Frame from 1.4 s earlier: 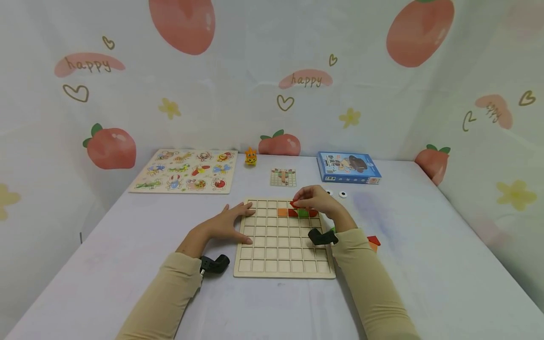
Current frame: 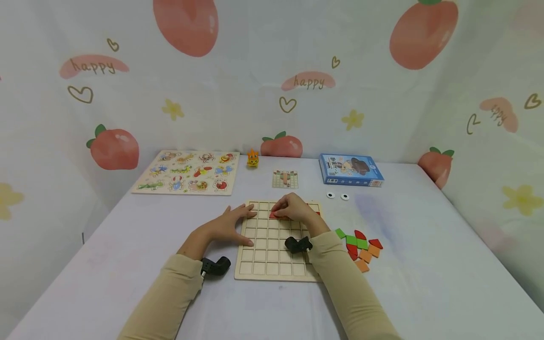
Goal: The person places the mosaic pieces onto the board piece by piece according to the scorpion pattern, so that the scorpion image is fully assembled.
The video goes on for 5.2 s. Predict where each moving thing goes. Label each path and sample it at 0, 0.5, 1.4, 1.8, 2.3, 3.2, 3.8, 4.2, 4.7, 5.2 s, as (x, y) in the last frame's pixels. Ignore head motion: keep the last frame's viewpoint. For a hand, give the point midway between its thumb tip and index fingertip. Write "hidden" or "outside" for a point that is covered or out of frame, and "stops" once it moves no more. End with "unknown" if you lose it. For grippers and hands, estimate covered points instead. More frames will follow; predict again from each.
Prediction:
green square mosaic piece: (340, 233) (340, 233) (340, 233) (340, 233) (340, 233) (338, 233) (331, 226) (304, 214) (274, 211) (263, 210)
right hand: (270, 213) (270, 213) (282, 206) (305, 212) (327, 222) (336, 236) (329, 226) (302, 214) (271, 210) (260, 208)

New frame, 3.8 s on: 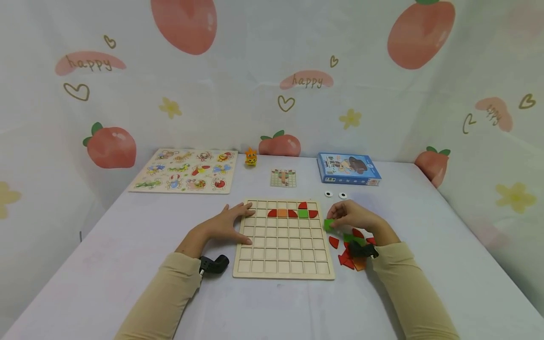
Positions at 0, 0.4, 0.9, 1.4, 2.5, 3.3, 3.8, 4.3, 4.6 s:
green square mosaic piece: (329, 225) (303, 212) (272, 209) (262, 209) stops
right hand: (327, 224) (300, 212) (270, 208) (258, 207) (258, 211) (271, 204) (297, 207) (328, 214) (341, 221)

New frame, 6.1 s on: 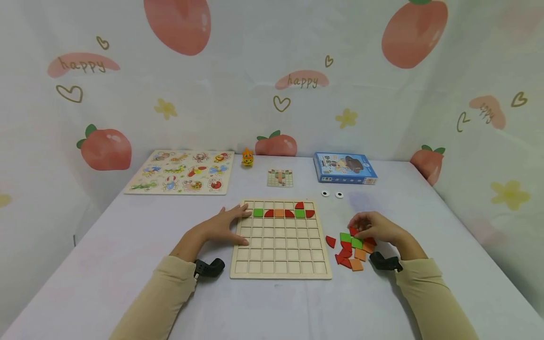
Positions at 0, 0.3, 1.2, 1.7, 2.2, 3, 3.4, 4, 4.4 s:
red quarter-circle mosaic piece: (354, 230) (349, 225) (275, 196) (260, 203) stops
left hand: (248, 229) (246, 232) (244, 245) unknown
right hand: (349, 233) (345, 225) (270, 195) (254, 201) (253, 205) (256, 203) (267, 200) (292, 211) (312, 222)

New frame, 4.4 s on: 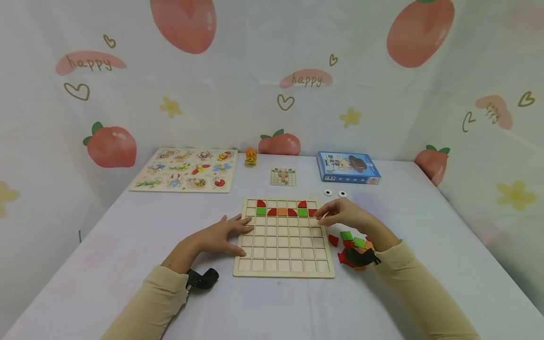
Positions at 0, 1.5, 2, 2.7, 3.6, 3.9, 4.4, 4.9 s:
red quarter-circle mosaic piece: (333, 240) (332, 238) (329, 233) (297, 219) (255, 208) stops
right hand: (315, 221) (329, 243) (325, 235) (293, 219) (251, 208) stops

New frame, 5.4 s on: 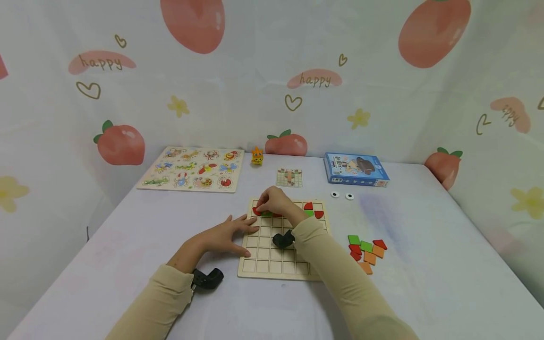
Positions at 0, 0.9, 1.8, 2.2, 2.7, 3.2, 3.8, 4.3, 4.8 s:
round white eye piece: (349, 195) (349, 195) (349, 195) (349, 195) (348, 196) (348, 196) (342, 190) (322, 192) (303, 200)
right hand: (253, 210) (260, 206) (323, 194) (345, 191) (347, 196) (346, 199) (340, 190) (320, 191) (299, 198)

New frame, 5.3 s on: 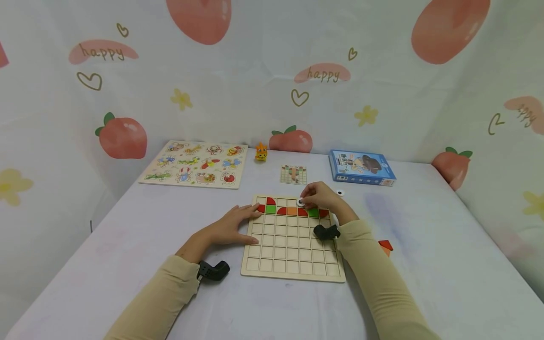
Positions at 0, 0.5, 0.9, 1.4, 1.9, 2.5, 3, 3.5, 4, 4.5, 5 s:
round white eye piece: (340, 193) (340, 193) (340, 193) (340, 192) (339, 192) (340, 192) (335, 187) (313, 186) (293, 192) (282, 200) (281, 202)
right hand: (299, 201) (298, 203) (300, 201) (323, 186) (339, 189) (338, 193) (332, 186) (310, 185) (288, 190) (278, 198) (278, 200)

